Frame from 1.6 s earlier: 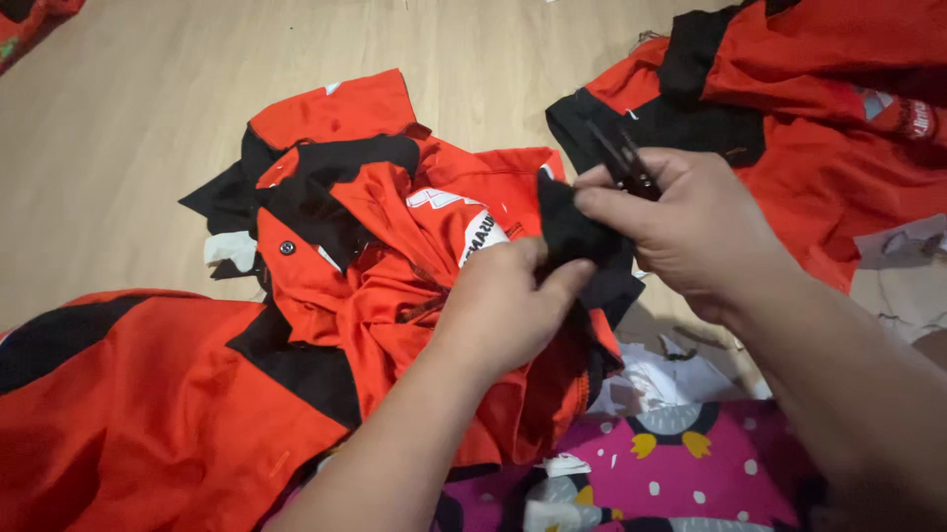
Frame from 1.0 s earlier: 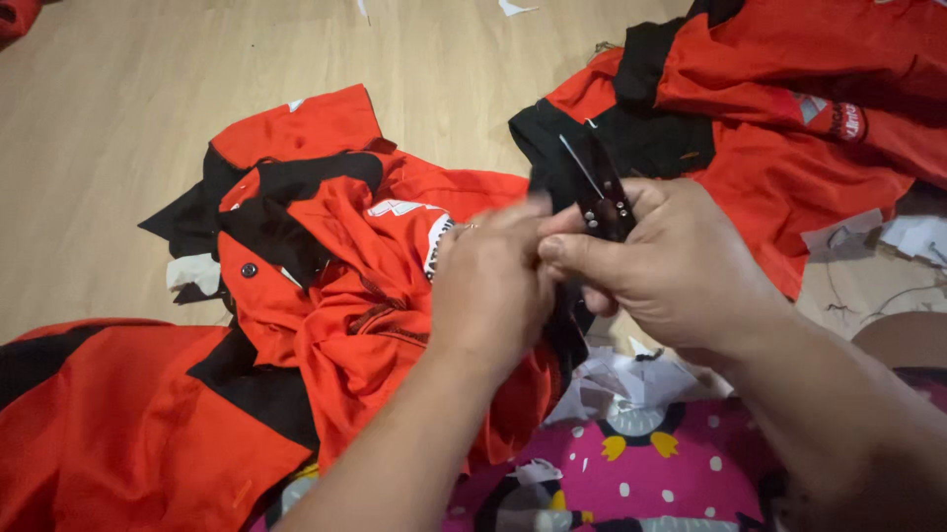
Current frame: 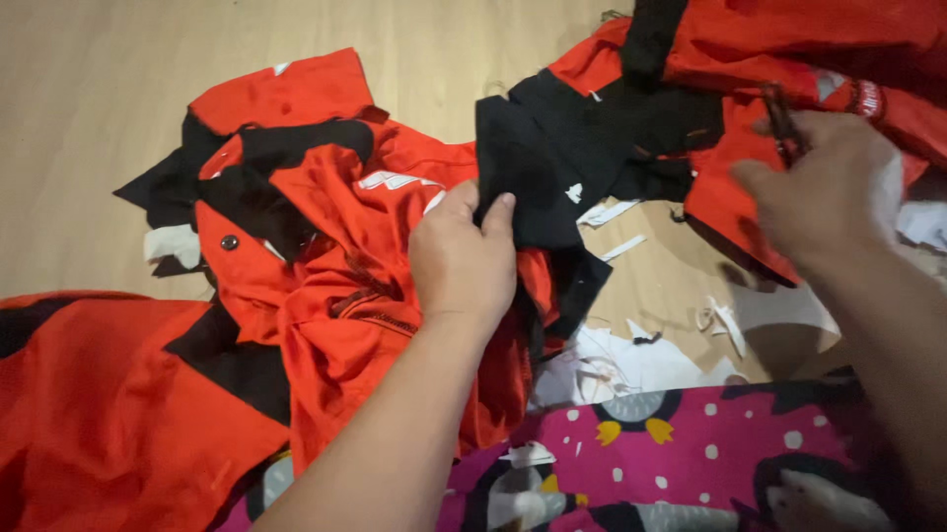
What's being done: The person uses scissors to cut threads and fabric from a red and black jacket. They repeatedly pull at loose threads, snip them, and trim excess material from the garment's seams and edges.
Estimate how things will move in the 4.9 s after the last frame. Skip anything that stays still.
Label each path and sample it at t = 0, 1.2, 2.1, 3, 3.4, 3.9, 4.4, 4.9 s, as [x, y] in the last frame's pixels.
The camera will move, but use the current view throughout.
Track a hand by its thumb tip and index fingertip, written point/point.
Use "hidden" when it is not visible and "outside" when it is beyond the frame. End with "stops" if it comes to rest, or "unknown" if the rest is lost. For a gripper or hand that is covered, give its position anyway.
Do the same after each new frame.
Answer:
black thread snips: [783, 130] [642, 82] [540, 218] [498, 171] [489, 172] [512, 185] [505, 173] [601, 148]
red and black jacket: [414, 288] [441, 297] [443, 309] [433, 313] [427, 318] [435, 311] stops
left hand: [505, 199]/[500, 199] [510, 101]/[504, 138] [482, 183]/[464, 228] [483, 115]/[472, 153] [494, 116]/[489, 161] [478, 107]/[472, 154] [514, 117]/[503, 160] [492, 83]/[495, 136]
right hand: [732, 162]/[763, 132] [581, 130]/[577, 102] [559, 231]/[527, 224] [510, 179]/[516, 199] [497, 179]/[523, 208] [524, 192]/[537, 218] [511, 182]/[541, 210] [512, 193]/[525, 222]

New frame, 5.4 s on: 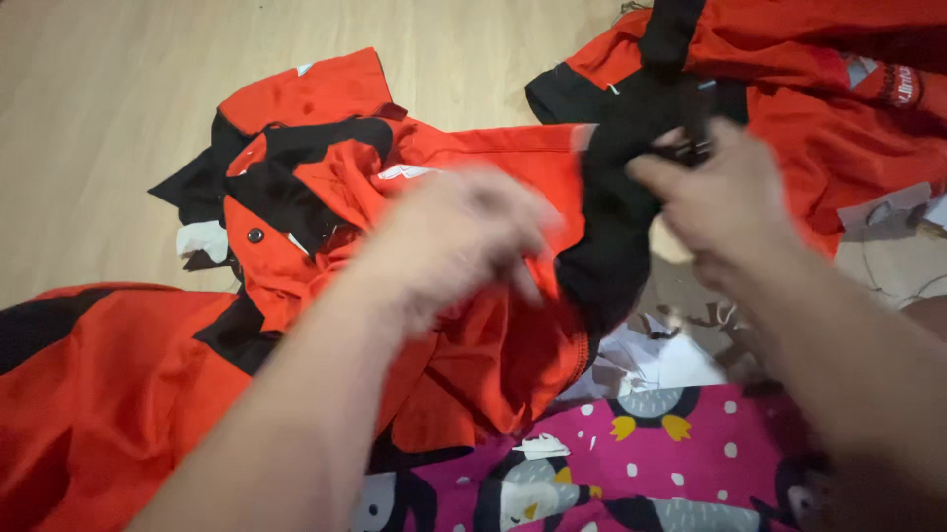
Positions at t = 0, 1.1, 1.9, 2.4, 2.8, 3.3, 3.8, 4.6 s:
black thread snips: [697, 126] [526, 398] [541, 249] [707, 156] [705, 229] [580, 207] [590, 164] outside
red and black jacket: [473, 303] [426, 275] [391, 295] [479, 244] [479, 230] [443, 254] [457, 264] [523, 140]
left hand: [536, 242]/[557, 233] [369, 192]/[344, 176] [209, 205]/[254, 178] [439, 176]/[460, 182] [321, 108]/[288, 131] [269, 191]/[322, 175] [271, 186]/[326, 169] outside/[281, 3]
right hand: [630, 167]/[655, 150] [489, 423]/[509, 412] [507, 262]/[503, 233] [682, 164]/[691, 156] [650, 277]/[674, 269] [548, 242]/[553, 225] [515, 208]/[553, 168] outside

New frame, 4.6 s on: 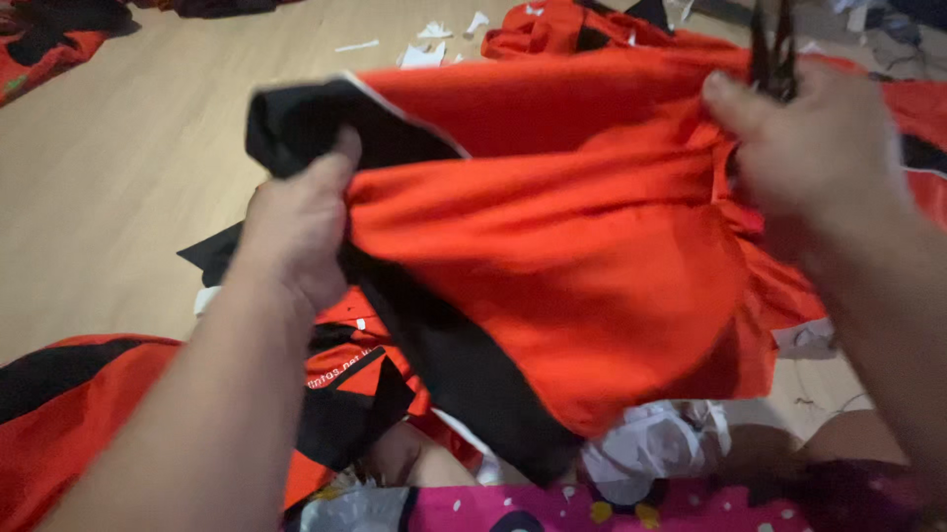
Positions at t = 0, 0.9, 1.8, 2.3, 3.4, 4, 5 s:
black thread snips: [772, 56] [519, 291] [650, 132] [637, 157] [642, 273] hidden hidden
red and black jacket: [533, 251] [500, 300] [487, 267] [480, 284] [478, 296] [522, 258] [501, 280]
left hand: [358, 124]/[366, 142] [314, 266]/[261, 252] [300, 166]/[350, 182] [242, 220]/[249, 229] [428, 288]/[433, 291] [295, 139]/[330, 169] [636, 218]/[629, 219]
right hand: [705, 82]/[721, 113] [493, 319]/[510, 265] [611, 134]/[625, 155] [599, 178]/[606, 194] [596, 285]/[615, 281] [747, 135]/[774, 145] [730, 157]/[755, 194]

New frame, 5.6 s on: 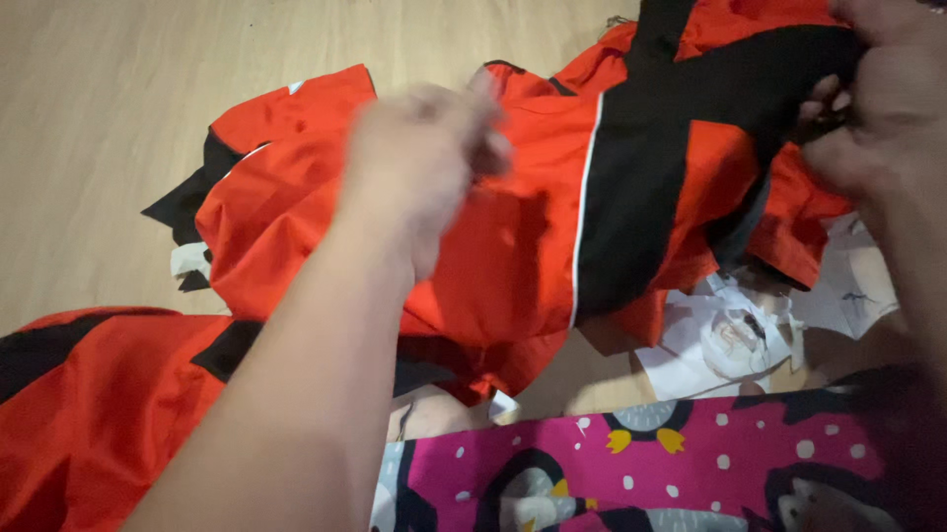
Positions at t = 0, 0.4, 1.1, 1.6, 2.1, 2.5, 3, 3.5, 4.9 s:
black thread snips: [832, 112] [830, 110] [618, 170] [704, 116] [784, 65] [622, 182] [814, 157] [764, 120] [709, 206]
red and black jacket: [511, 222] [501, 214] [456, 210] [471, 187] [479, 191] [469, 205] [504, 209] [499, 203] [489, 231]
left hand: [489, 74]/[497, 121] [501, 156]/[502, 183] [430, 30]/[447, 37] [566, 197]/[565, 193] [426, 106]/[382, 55] [523, 231]/[478, 145] [492, 214]/[490, 202] [456, 91]/[460, 84] [602, 160]/[582, 78]
right hand: [834, 2]/[862, 48] outside/[844, 41] [578, 204]/[591, 173] [693, 85]/[668, 113] [726, 96]/[742, 41] [587, 210]/[631, 123] [769, 181]/[793, 138] [693, 136]/[698, 126] [686, 120]/[618, 114]

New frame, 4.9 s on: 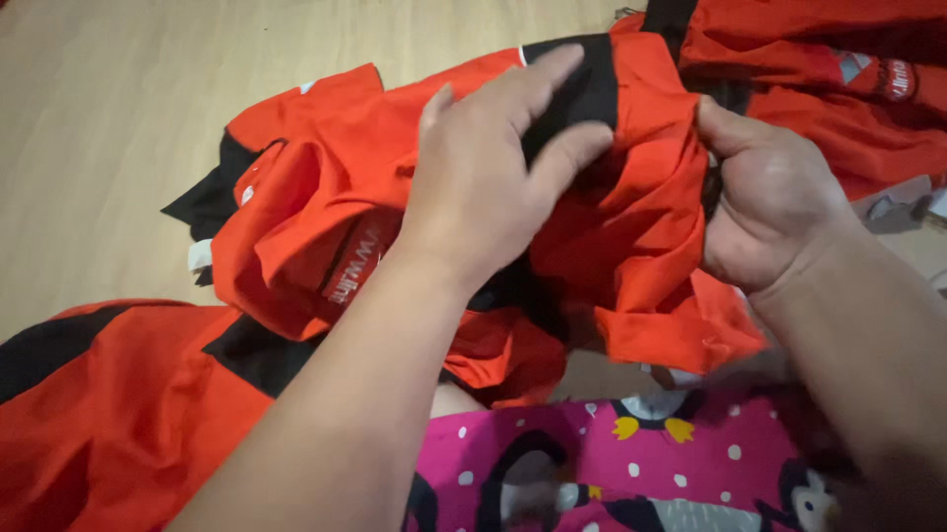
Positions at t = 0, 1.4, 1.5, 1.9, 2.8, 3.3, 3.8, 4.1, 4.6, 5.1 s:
black thread snips: [712, 185] [739, 165] [741, 163] [642, 129] [660, 150] [709, 144] [755, 126] [800, 115] [825, 99] [810, 117]
red and black jacket: [488, 214] [508, 220] [507, 219] [496, 223] [487, 231] [472, 226] [475, 217] [474, 214] [478, 211] [495, 214]
left hand: [597, 137]/[576, 56] [580, 86]/[575, 130] [582, 91]/[581, 128] [578, 74]/[590, 99] [582, 103]/[593, 117] [649, 155]/[608, 131] [577, 111]/[585, 141] [644, 138]/[631, 199] [691, 103]/[686, 96] [721, 122]/[713, 120]
right hand: [685, 97]/[617, 95] [737, 137]/[738, 116] [699, 160]/[721, 118] [654, 143]/[661, 100] [675, 156]/[671, 157] [657, 142]/[682, 164] [701, 124]/[733, 153] [745, 95]/[707, 104] [761, 77]/[731, 94] [754, 103]/[754, 124]

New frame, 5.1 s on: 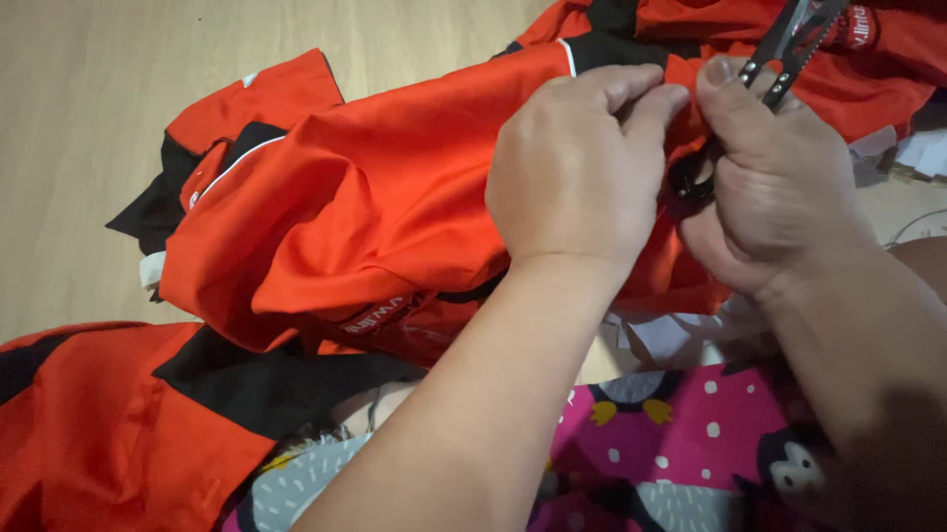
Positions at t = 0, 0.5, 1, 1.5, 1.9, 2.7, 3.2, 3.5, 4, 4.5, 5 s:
black thread snips: [767, 77] [778, 82] [676, 111] hidden hidden [611, 144] [711, 16] [641, 35] [603, 51] [670, 47] [544, 131]
red and black jacket: [444, 207] [442, 205] [442, 207] [457, 199] [467, 208] [398, 228] [452, 222] [427, 235] [420, 250] [435, 242] [412, 255]
left hand: [671, 89]/[665, 87] [562, 49]/[583, 142] [493, 96]/[367, 98] [447, 36]/[393, 10] [493, 80]/[501, 145] [513, 115]/[488, 135] [391, 84]/[406, 111] [383, 106]/[394, 154] [404, 131]/[391, 198] [545, 125]/[583, 136] [401, 75]/[429, 104]
right hand: [707, 66]/[709, 89] [719, 68]/[713, 85] [609, 141]/[618, 142] [699, 47]/[622, 39] outside/[781, 6] [549, 151]/[572, 148] [621, 69]/[656, 36] [563, 79]/[572, 60] [549, 89]/[561, 96] [617, 81]/[644, 103] [541, 152]/[538, 107]

